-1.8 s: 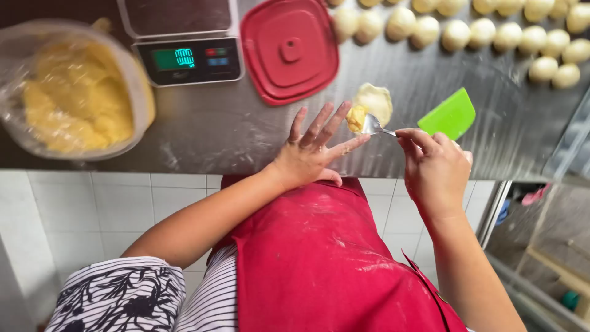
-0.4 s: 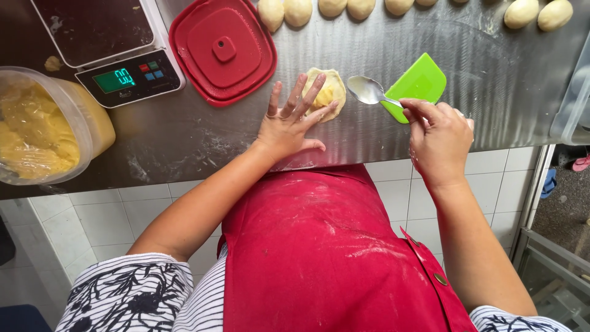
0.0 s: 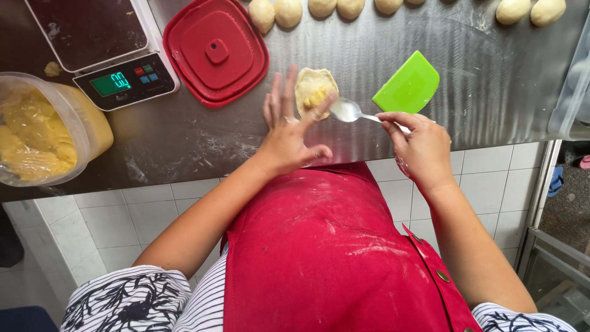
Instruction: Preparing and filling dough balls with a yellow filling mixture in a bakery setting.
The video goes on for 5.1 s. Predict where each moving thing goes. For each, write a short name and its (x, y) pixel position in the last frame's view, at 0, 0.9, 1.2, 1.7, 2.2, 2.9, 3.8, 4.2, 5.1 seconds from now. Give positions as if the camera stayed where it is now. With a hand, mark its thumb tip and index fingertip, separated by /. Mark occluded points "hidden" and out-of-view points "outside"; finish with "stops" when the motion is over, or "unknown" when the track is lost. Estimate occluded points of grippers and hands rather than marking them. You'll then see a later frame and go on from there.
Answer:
metal spoon: (356, 113) (429, 90) stops
piece of pale dough: (315, 93) (316, 103) (315, 101) (319, 101) (325, 97) (327, 107) (334, 105) (340, 103) (341, 104)
left hand: (332, 154)/(333, 100) (304, 107)/(288, 65) (299, 106)/(291, 70) (299, 103)/(294, 66) (322, 127)/(307, 84) (329, 86)/(357, 70) (331, 102)/(340, 81) (333, 107)/(343, 85) (333, 112)/(351, 93)
right hand: (383, 123)/(381, 118) (335, 113)/(344, 101) (335, 113)/(342, 109) (341, 114)/(345, 107) (321, 125)/(332, 101) (330, 115)/(338, 102) (333, 132)/(358, 103) (335, 117)/(362, 94) (342, 108)/(344, 102)

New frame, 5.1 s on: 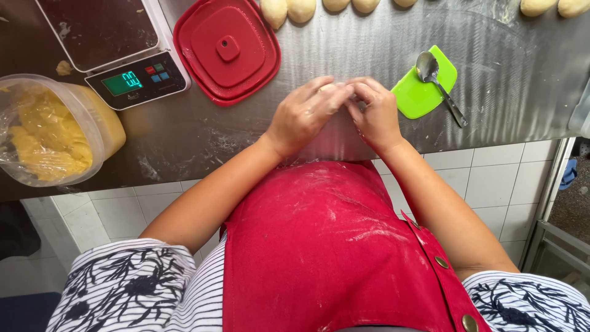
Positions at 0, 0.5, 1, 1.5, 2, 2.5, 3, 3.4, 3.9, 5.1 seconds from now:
piece of pale dough: (339, 98) (332, 106) (334, 102) (338, 103) (340, 107) (339, 108) (342, 105) (345, 112) (374, 124) (574, 164)
left hand: (334, 104)/(351, 84) (328, 111)/(333, 88) (333, 105)/(333, 72) (332, 109)/(336, 83) (337, 114)/(349, 97) (340, 112)/(341, 75) (330, 101)/(318, 68) (330, 100)/(336, 78) (354, 118)/(360, 79) (546, 156)/(531, 130)
right hand: (344, 99)/(345, 93) (338, 102)/(337, 97) (332, 117)/(347, 86) (341, 112)/(353, 75) (351, 112)/(347, 102) (345, 115)/(346, 110) (350, 109)/(353, 105) (342, 130)/(347, 98) (370, 141)/(391, 122) (589, 178)/outside

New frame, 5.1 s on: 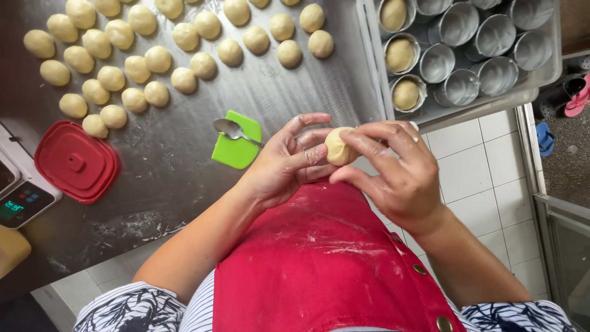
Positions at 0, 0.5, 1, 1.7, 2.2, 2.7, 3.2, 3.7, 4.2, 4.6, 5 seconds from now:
piece of pale dough: (342, 146) (418, 131) (459, 115) (464, 113) (468, 103) outside (435, 4) (434, 2) outside stops
left hand: (322, 147)/(327, 119) (385, 132)/(383, 97) (427, 112)/(425, 81) (431, 111)/(432, 88) (431, 100)/(433, 81) outside (416, 9)/outside (404, 15)/outside outside outside unknown
right hand: (339, 162)/(343, 137) (416, 153)/(423, 134) (454, 129)/(467, 119) (452, 137)/(470, 100) (469, 130)/(477, 97) (489, 103)/(506, 80) (466, 83)/(478, 62) (438, 38)/(421, 11) (468, 37)/(455, 10) (472, 76)/(452, 69) (346, 108)/(327, 97)

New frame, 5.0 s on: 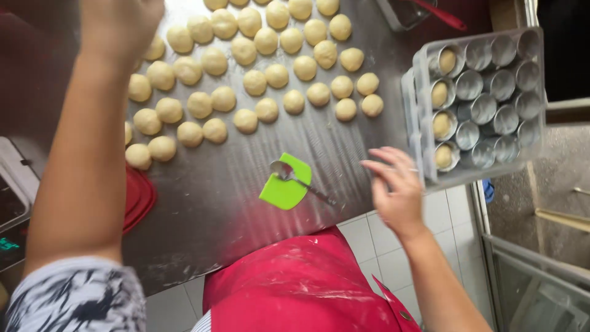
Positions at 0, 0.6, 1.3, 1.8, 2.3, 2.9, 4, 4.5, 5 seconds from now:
metal spoon: (297, 180) (297, 180) (297, 180) (297, 180) (297, 180) (297, 180) (297, 180) (297, 180) (340, 117)
piece of pale dough: (219, 18) (219, 18) (249, 178) (256, 171) (251, 166) (255, 171) (254, 171) (248, 160) (247, 160)
right hand: (378, 176)/(365, 164) (295, 197)/(282, 182) (266, 210)/(262, 173) (262, 187)/(265, 152) (272, 216)/(265, 186) (281, 202)/(271, 176) (267, 191)/(259, 155) (274, 209)/(261, 180) (361, 145)/(367, 131)

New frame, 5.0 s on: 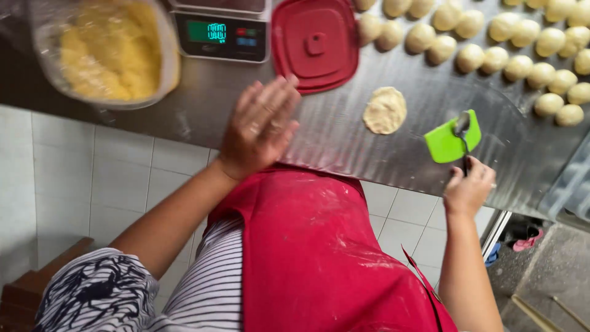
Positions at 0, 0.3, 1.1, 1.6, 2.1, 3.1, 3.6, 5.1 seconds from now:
metal spoon: (464, 138) (478, 127) (31, 66) (53, 73) (33, 64) (351, 130) (414, 160) (480, 165)
left hand: (296, 126)/(297, 93) (95, 77)/outside (108, 105)/outside (113, 106)/outside (111, 100)/outside (323, 179)/(342, 135) (349, 176)/(392, 146) (358, 137)/(382, 106)
right hand: (457, 169)/(473, 162) (494, 165)/(493, 159) (106, 47)/(102, 45) (125, 51)/(125, 56) (105, 51)/(108, 52) (387, 155)/(384, 154) (429, 183)/(421, 182) (445, 181)/(459, 174)

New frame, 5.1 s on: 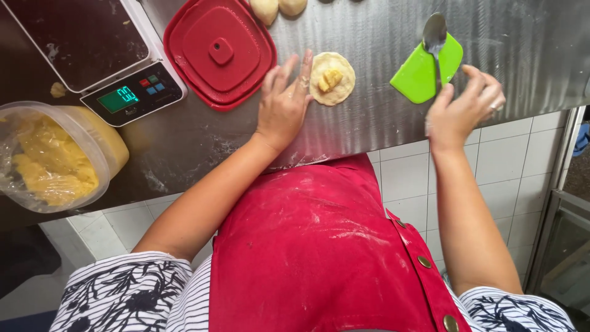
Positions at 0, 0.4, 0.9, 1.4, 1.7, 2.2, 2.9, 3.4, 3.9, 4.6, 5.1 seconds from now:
piece of pale dough: (331, 78) (333, 82) (336, 78) (345, 80) (347, 85) (348, 87) (347, 92) (346, 92) (341, 91) (338, 97) (335, 93)
left hand: (311, 97)/(308, 54) (319, 95)/(306, 50) (331, 101)/(315, 55) (326, 66)/(353, 21) (337, 70)/(361, 27) (346, 93)/(363, 47) (344, 89)/(352, 31) (347, 101)/(363, 53) (334, 98)/(353, 49) (340, 104)/(347, 50) (337, 98)/(340, 61)
right hand: (444, 91)/(457, 76) (349, 90)/(358, 83) (341, 98)/(348, 84) (353, 96)/(355, 91) (354, 93)/(363, 82) (352, 89)/(388, 55) (360, 98)/(381, 64) (353, 100)/(354, 92) (350, 98)/(350, 93) (346, 95)/(361, 61) (347, 97)/(346, 88)

